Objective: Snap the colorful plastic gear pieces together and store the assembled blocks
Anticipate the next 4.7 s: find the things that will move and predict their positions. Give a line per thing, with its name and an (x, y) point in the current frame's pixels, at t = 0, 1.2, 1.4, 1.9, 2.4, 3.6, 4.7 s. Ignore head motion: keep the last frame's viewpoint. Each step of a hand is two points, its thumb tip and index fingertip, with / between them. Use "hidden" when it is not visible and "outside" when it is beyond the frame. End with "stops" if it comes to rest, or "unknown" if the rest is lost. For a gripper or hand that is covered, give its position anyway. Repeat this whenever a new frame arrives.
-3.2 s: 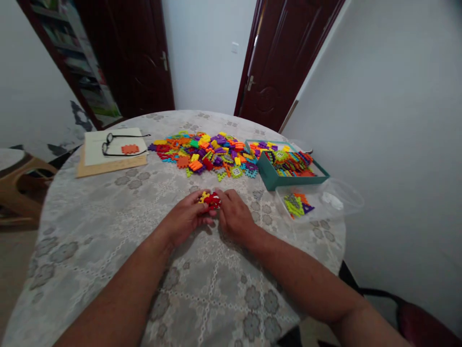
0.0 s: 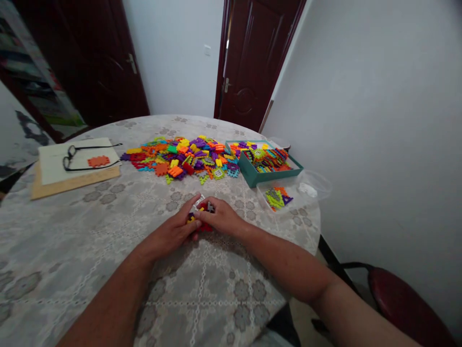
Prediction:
stack of red and yellow triangle pieces: (200, 219) (287, 206) stops
small white lattice pieces: (200, 201) (200, 201) (200, 201) (196, 210) (189, 211) (179, 208) hidden
left hand: (204, 219)/(200, 197) (187, 207)/(189, 202) (189, 210)/(191, 204) (190, 211)/(193, 207) (190, 212)/(195, 208) (195, 221)/(197, 218) (194, 220)/(197, 215)
right hand: (196, 213)/(200, 211) (242, 201)/(238, 195) (226, 207)/(222, 200) (227, 210)/(225, 207) (217, 210)/(216, 206) (206, 206)/(201, 200) (202, 207)/(203, 205)

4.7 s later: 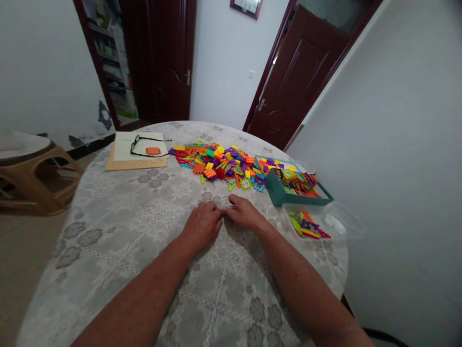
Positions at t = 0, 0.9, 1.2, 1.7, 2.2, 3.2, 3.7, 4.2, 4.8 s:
bunch of colorful gear pieces: hidden hidden hidden (190, 154) (190, 154) (190, 154) (190, 154) (199, 154) (199, 161)
left hand: (220, 221)/(223, 217) (219, 220)/(221, 217) (219, 221)/(221, 219) (219, 220)/(221, 216) (185, 164)/(180, 159) (172, 154)/(162, 150) (191, 162)/(191, 156) (199, 154)/(194, 146) (204, 153)/(198, 150)
right hand: (229, 211)/(231, 209) (351, 213)/(351, 213) (340, 203)/(336, 200) (227, 210)/(221, 210) (213, 214)/(209, 215) stops

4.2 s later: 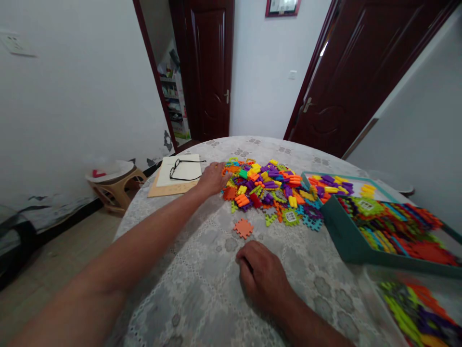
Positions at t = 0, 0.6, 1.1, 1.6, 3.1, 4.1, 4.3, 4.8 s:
bunch of colorful gear pieces: (230, 175) (232, 181) (239, 210) (269, 253) (283, 276) hidden hidden hidden
stack of yellow and orange square pieces: hidden hidden hidden hidden (291, 291) (278, 283) (259, 289) (244, 299)
left hand: (230, 174)/(226, 165) (237, 172)/(232, 167) (242, 197)/(236, 193) (267, 246)/(268, 241) (256, 264)/(263, 254) (269, 278)/(270, 265) (257, 296)/(264, 288) (240, 310)/(251, 313)
right hand: (246, 264)/(239, 263) (246, 262)/(238, 261) (243, 250)/(242, 245) (280, 240)/(274, 240) (299, 237)/(289, 231) (280, 304)/(276, 272) (267, 319)/(262, 279) (286, 298)/(279, 291)

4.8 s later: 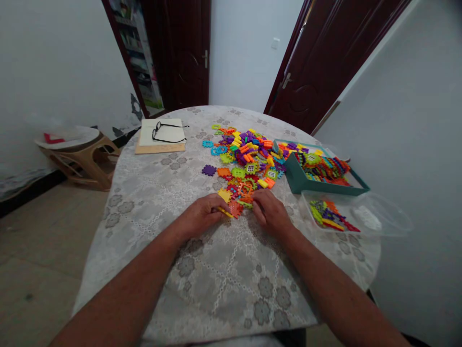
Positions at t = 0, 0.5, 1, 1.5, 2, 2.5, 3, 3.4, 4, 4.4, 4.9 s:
stack of yellow and orange square pieces: (226, 212) (222, 212) (213, 205) (212, 202) (212, 202) (221, 209) (222, 208) (224, 210) (226, 210) (224, 208) (224, 206)
red-orange square gear piece: hidden hidden hidden hidden (233, 212) (230, 200) hidden hidden hidden hidden hidden
left hand: (223, 215)/(231, 215) (220, 214)/(228, 207) (213, 211)/(213, 211) (211, 209)/(215, 195) (213, 210)/(212, 209) (218, 213)/(222, 209) (222, 212)/(223, 208) (225, 215)/(225, 211) (224, 216)/(226, 211) (220, 214)/(225, 200) (220, 213)/(228, 195)
right hand: (253, 205)/(248, 203) (232, 213)/(223, 207) (224, 204)/(221, 191) (225, 204)/(216, 198) (233, 210)/(231, 202) (234, 200)/(233, 203) (236, 196)/(229, 195) (246, 194)/(246, 189) (245, 191)/(241, 187) (233, 201)/(227, 199) (223, 216)/(219, 204)

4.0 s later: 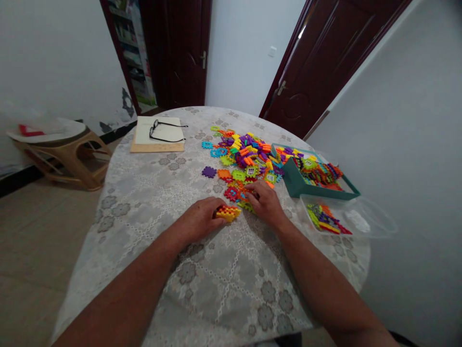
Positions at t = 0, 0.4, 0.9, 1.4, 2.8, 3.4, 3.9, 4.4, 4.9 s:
stack of yellow and orange square pieces: (228, 213) (227, 211) (227, 209) (296, 172) hidden (327, 181) stops
stack of purple square pieces: hidden hidden (264, 203) (264, 203) (264, 203) (260, 204) (242, 203) (241, 203) (235, 208)
left hand: (226, 219)/(228, 214) (222, 217)/(228, 203) (222, 217)/(230, 198) (225, 214)/(229, 204) (225, 216)/(231, 209) (224, 216)/(230, 209) (224, 216)/(232, 207) (224, 216)/(231, 209) (225, 218)/(233, 202)
right hand: (247, 194)/(243, 190) (237, 204)/(230, 202) (225, 219)/(221, 207) (293, 177)/(295, 168) (324, 177)/(324, 179) (255, 209)/(254, 197) (240, 207)/(239, 198) (247, 207)/(243, 196) (239, 213)/(239, 201)

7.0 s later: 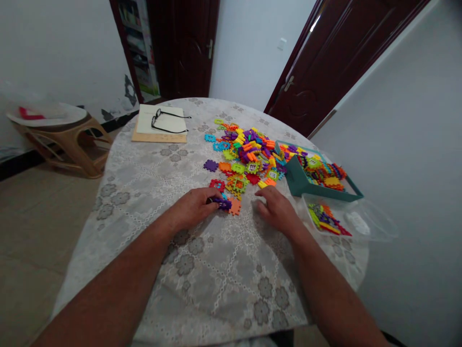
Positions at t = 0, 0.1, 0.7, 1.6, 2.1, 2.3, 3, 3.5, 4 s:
stack of purple square pieces: (222, 202) (224, 205) (228, 211) (226, 207) (222, 207) (223, 207) (208, 198) (217, 205) (220, 206)
lime green square piece: hidden hidden (237, 185) (240, 187) (236, 195) (228, 199) hidden hidden hidden
red square frame piece: (217, 185) (217, 185) (217, 185) (217, 185) (217, 185) (217, 185) (214, 185) (226, 182) (219, 198)
left hand: (222, 206)/(225, 206) (222, 208)/(226, 208) (224, 211)/(228, 209) (222, 211)/(223, 212) (218, 210)/(225, 203) (219, 210)/(226, 202) (204, 204)/(204, 202) (212, 210)/(214, 208) (215, 209)/(219, 200)
right hand: (260, 204)/(255, 198) (238, 212)/(239, 203) (239, 213)/(237, 197) (240, 198)/(240, 191) (239, 203)/(238, 205) (230, 209)/(225, 209) (219, 193)/(214, 184) (236, 184)/(233, 182) (229, 203)/(223, 200)

